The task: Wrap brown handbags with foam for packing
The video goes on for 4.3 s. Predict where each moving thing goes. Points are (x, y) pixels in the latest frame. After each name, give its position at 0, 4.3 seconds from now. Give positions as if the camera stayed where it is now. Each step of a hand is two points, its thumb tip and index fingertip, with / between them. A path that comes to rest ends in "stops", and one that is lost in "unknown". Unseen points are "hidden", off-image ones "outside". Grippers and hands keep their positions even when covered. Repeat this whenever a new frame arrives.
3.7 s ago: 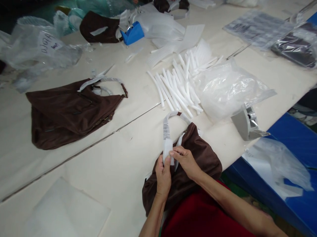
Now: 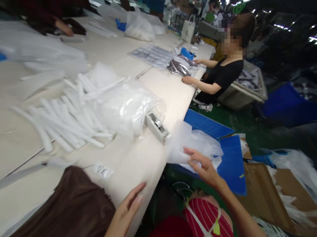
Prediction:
brown handbag: (62, 207) outside
long white foam wrap strip: (179, 142) outside
left hand: (139, 196)/(144, 188) outside

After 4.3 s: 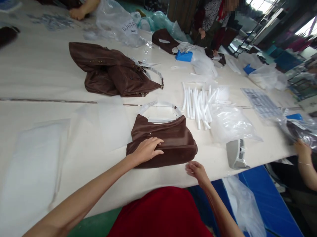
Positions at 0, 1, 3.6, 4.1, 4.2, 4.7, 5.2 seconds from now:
brown handbag: (163, 140) (166, 144) (169, 144) (168, 145) (168, 144) (162, 138) (166, 135)
white foam sheet: (113, 122) (113, 122) (112, 129) (109, 118) (111, 115) (226, 221) (154, 159)
left hand: (163, 152)/(162, 145) (140, 156)/(146, 157) (162, 167)/(169, 154) (160, 166)/(168, 156) (160, 166)/(168, 156) (165, 156)/(169, 148) (168, 149)/(168, 145)

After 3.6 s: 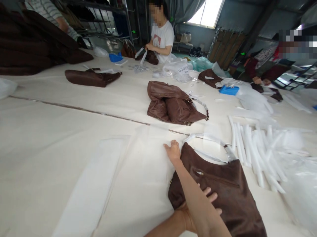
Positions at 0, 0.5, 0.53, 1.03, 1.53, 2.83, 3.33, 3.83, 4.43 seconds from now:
brown handbag: (220, 194) (216, 194) (216, 191) (212, 182) (219, 181) hidden (211, 180) (212, 184) (209, 184)
white foam sheet: (158, 151) (162, 142) (165, 139) outside (204, 214) (237, 224) (237, 224) (237, 224) hidden
white foam tube: hidden hidden hidden hidden hidden (266, 151) outside (224, 226) hidden
left hand: (212, 230)/(221, 213) (203, 224)/(216, 213) (204, 224)/(217, 212) (218, 214)/(220, 201) (225, 207)/(219, 196) unknown

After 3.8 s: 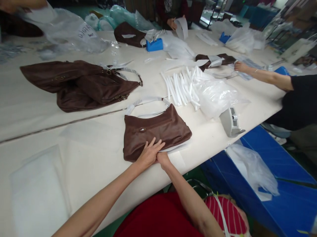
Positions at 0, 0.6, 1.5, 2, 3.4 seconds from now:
brown handbag: (156, 134) (155, 135) (155, 142) (154, 135) (158, 135)
long white foam wrap strip: (177, 162) (177, 162) (147, 100) (158, 133) (162, 136)
left hand: (154, 155)/(164, 143) (158, 160)/(166, 149) (159, 155)/(165, 144) (159, 153)/(161, 143) (161, 157)/(166, 148)
right hand: (156, 149)/(157, 147) (169, 153)/(165, 145) (146, 100)/(149, 100) (168, 142)/(159, 144) (180, 161)/(173, 161)

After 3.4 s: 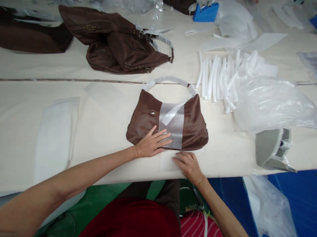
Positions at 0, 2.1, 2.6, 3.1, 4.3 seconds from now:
brown handbag: (167, 123) hidden (161, 115) (168, 121) (164, 124)
long white foam wrap strip: (171, 126) hidden (171, 120) (178, 124) (170, 125)
right hand: (181, 162)/(173, 158) (294, 158)/(287, 159) (289, 152)/(283, 156) (282, 174)/(284, 185) (177, 129)/(179, 122)

